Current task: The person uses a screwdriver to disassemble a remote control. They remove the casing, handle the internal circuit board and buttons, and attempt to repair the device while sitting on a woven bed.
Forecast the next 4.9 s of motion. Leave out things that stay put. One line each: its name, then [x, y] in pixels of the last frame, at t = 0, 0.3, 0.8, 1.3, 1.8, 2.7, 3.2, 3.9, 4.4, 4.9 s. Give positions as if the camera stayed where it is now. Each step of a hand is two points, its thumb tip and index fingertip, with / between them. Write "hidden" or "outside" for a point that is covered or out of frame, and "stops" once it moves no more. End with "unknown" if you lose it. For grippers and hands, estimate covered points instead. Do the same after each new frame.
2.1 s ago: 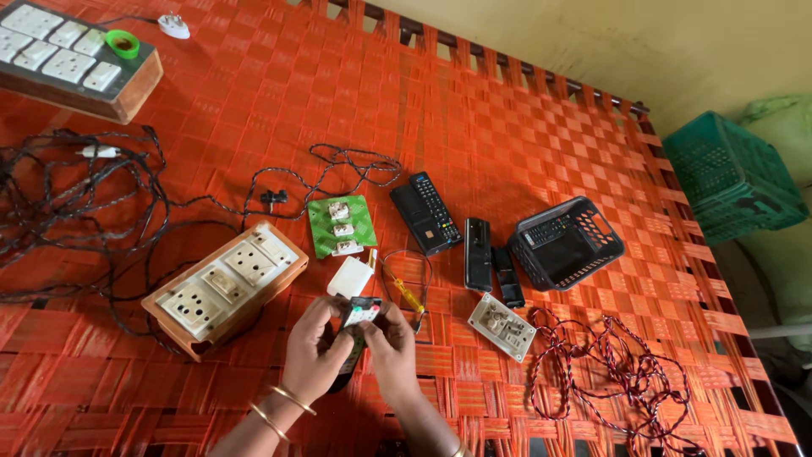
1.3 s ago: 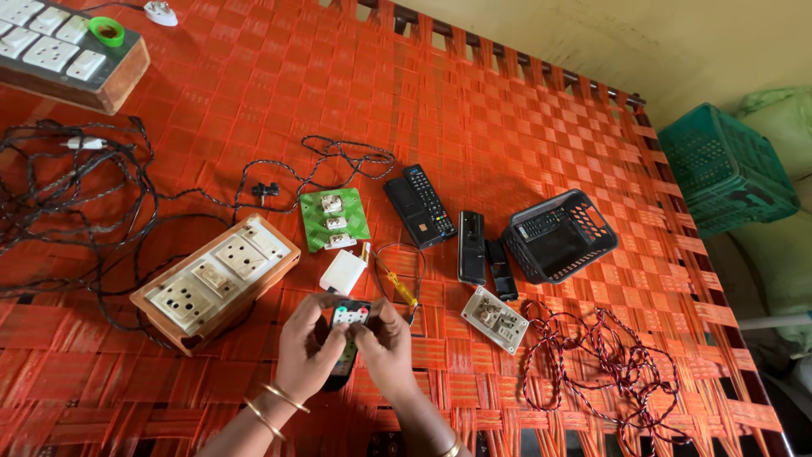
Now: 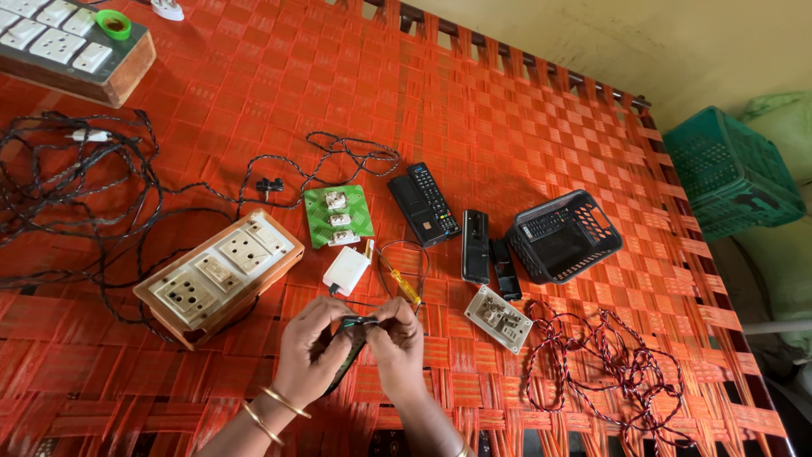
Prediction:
black remote control with green and coloured buttons: [349, 349] [350, 349] [354, 348] [352, 351] [354, 342] [342, 342] [338, 349] [332, 347] [332, 344] [340, 344]
left hand: [346, 335]/[349, 320] [349, 336]/[350, 323] [345, 326]/[346, 318] [350, 329]/[349, 312] [356, 341]/[356, 323] [346, 311]/[339, 295] [344, 315]/[344, 299] [336, 313]/[340, 304] [333, 309]/[340, 304] [342, 302]/[333, 288]
right hand: [371, 329]/[381, 324] [372, 333]/[381, 328] [371, 336]/[378, 329] [366, 331]/[376, 325] [379, 331]/[381, 326] [359, 331]/[359, 308] [349, 334]/[352, 324] [344, 341]/[353, 337] [343, 341]/[354, 338] [349, 334]/[360, 328]

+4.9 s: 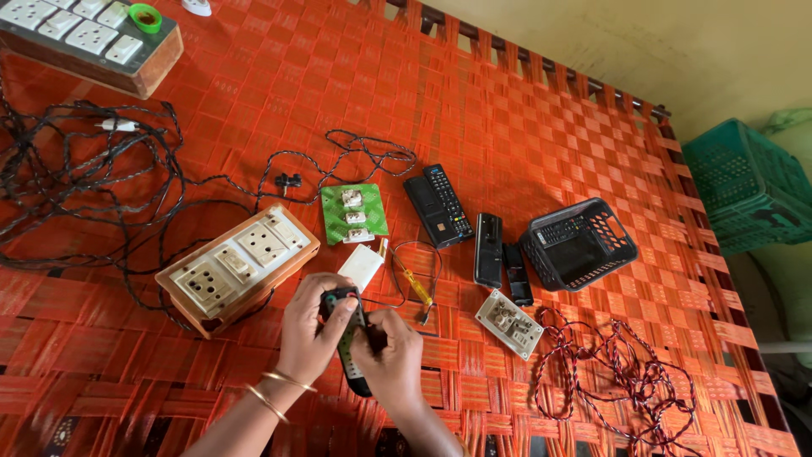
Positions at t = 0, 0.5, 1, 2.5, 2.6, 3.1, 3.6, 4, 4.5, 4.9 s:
black remote control with green and coloured buttons: [350, 340] [347, 309] [358, 307] [364, 334] [364, 334] [365, 327] [368, 325] [369, 328] [364, 330] [361, 345]
left hand: [353, 299]/[345, 285] [333, 290]/[336, 287] [336, 290]/[342, 284] [372, 336]/[373, 307] [373, 336]/[373, 307] [372, 332]/[374, 301] [364, 334]/[372, 301] [370, 338]/[380, 302] [370, 327]/[376, 290] [376, 340]/[370, 282]
right hand: [359, 332]/[370, 326] [335, 335]/[355, 295] [356, 318]/[373, 289] [386, 321]/[390, 312] [383, 321]/[388, 311] [383, 320]/[389, 300] [389, 318]/[389, 307] [388, 323]/[391, 312] [388, 316]/[388, 303] [377, 322]/[377, 307]

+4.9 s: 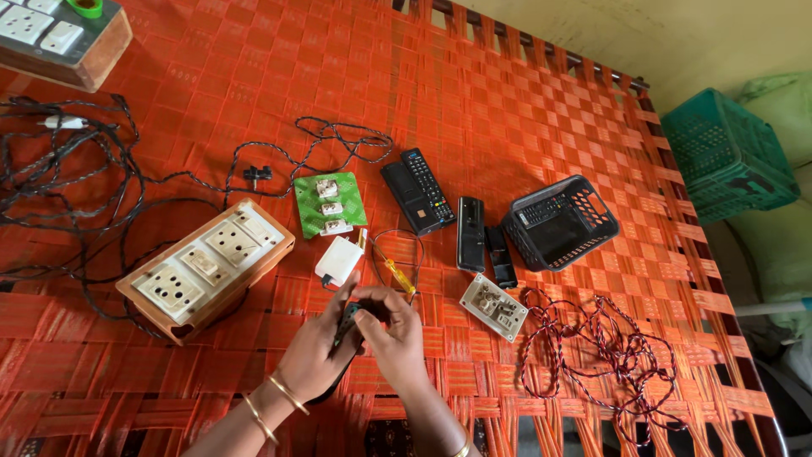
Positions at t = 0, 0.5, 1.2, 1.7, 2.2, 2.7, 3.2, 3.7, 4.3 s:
black remote control with green and coloured buttons: [343, 338] [343, 323] [341, 317] [342, 317] [352, 320] [329, 333] [315, 317] [319, 310] [343, 298]
left hand: [358, 332]/[349, 272] [349, 329]/[336, 262] [344, 326]/[331, 260] [341, 326]/[334, 262] [347, 333]/[348, 273] [339, 309]/[323, 258] [293, 274]/[297, 263] [296, 281]/[299, 267] [296, 273]/[304, 280]
right hand: [358, 313]/[358, 298] [362, 311]/[364, 285] [361, 310]/[363, 302] [365, 306]/[369, 297] [370, 314]/[370, 303] [369, 306]/[369, 279] [331, 336]/[328, 318] [337, 321]/[341, 311] [331, 319]/[356, 281]

